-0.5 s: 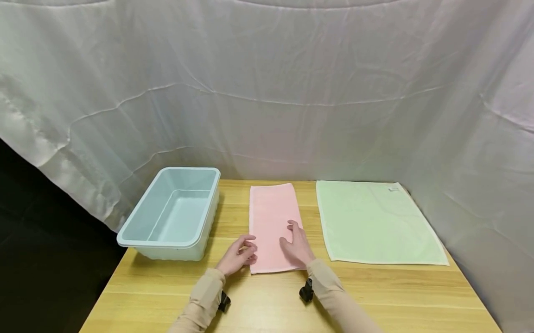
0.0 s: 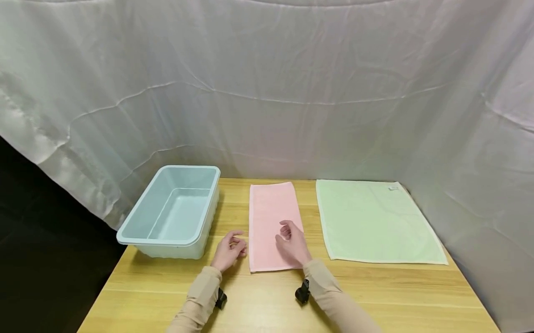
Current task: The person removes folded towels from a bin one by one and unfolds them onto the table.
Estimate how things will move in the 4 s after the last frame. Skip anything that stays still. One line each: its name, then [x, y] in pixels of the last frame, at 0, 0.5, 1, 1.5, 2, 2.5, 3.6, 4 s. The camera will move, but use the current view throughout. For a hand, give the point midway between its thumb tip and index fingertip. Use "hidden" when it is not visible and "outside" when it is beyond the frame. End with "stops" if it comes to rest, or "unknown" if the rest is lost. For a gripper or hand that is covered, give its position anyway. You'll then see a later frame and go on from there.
left hand: [246, 238] [242, 235] [239, 235] [237, 235] [237, 235] [237, 235] [260, 227] [253, 226]
right hand: [279, 231] [260, 236] [257, 240] [253, 243] [257, 242] [257, 246] [278, 230] [287, 227]

